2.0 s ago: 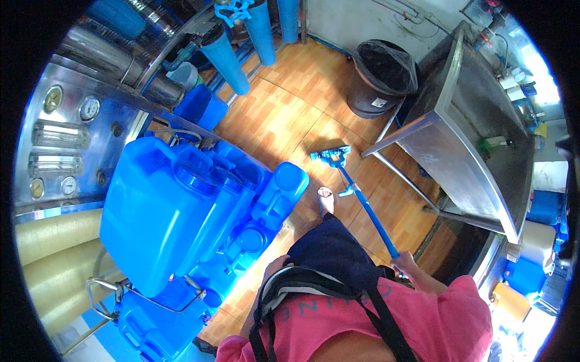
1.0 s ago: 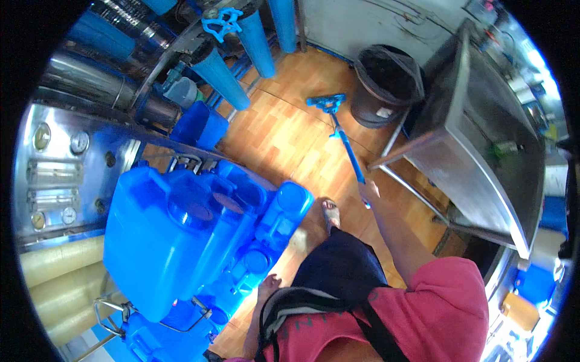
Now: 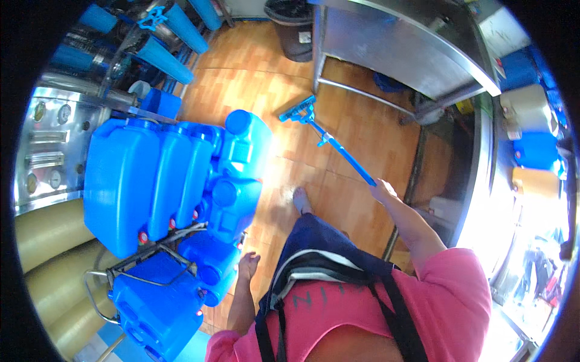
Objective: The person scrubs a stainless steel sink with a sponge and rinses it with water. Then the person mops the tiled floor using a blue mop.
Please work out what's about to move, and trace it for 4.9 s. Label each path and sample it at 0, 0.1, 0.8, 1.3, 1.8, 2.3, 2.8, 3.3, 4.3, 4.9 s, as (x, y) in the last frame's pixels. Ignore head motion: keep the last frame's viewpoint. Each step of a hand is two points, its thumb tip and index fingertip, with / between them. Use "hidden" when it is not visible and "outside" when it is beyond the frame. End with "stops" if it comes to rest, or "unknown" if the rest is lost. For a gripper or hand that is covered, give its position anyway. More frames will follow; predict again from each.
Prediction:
blue mop: (332, 142) (352, 170) (412, 285) (371, 146) (376, 189) (386, 324) (354, 279) (317, 243) (380, 341) (359, 250)
left hand: (259, 257)/(254, 253) (268, 255)/(263, 251) (282, 274)/(278, 270) (266, 239)/(260, 234) (264, 253)/(259, 248) (271, 282)/(267, 276) (258, 279)/(254, 273) (240, 291)/(236, 285) (259, 292)/(255, 287) (240, 283)/(237, 279)
right hand: (371, 187)/(372, 184) (395, 220)/(395, 217) (429, 324)/(432, 320) (399, 190)/(397, 181) (400, 244)/(399, 232) outside/(397, 354) (373, 335)/(377, 324) (339, 284)/(337, 275) (400, 359)/(404, 357) (346, 305)/(348, 304)

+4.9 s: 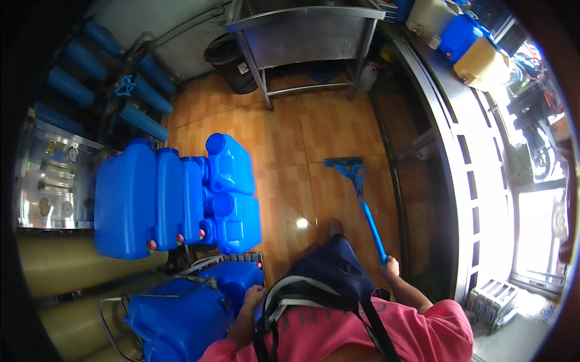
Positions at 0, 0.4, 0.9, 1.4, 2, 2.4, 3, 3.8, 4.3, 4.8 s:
blue mop: (364, 205) (315, 122) (298, 122) (291, 113) (318, 152) (304, 132) (408, 282) (330, 235) (384, 287) (426, 331)
left hand: (267, 290)/(264, 290) (284, 294)/(282, 293) (290, 279)/(287, 281) (285, 284)/(283, 286) (282, 282)/(279, 281) (274, 292)/(270, 290) (259, 283)/(258, 288) (266, 282)/(262, 280) (276, 308)/(273, 305) (286, 280)/(283, 275)
right hand: (383, 265)/(385, 262) (334, 169)/(336, 165) (332, 163)/(334, 160) (305, 148)/(309, 140) (350, 195)/(350, 183) (332, 156)/(331, 155) (448, 316)/(449, 310) (378, 263)/(376, 261) (418, 308)/(420, 307) (436, 336)/(437, 335)

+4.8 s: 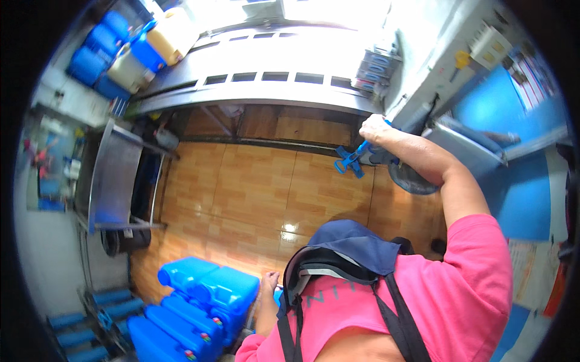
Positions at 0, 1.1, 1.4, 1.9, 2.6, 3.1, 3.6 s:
blue mop: (362, 149) (469, 222) (496, 223) (503, 210) (489, 212) (491, 211) hidden
left hand: (278, 274)/(276, 274) (455, 227)/(461, 204) (486, 220)/(483, 214) (504, 213)/(503, 209) (494, 214)/(492, 211) (494, 216)/(492, 208) (471, 288)/(472, 282)
right hand: (373, 137)/(373, 136) (497, 220)/(499, 218) (513, 218)/(514, 219) (462, 287)/(462, 286) (410, 291)/(405, 296) (383, 306)/(375, 311) outside

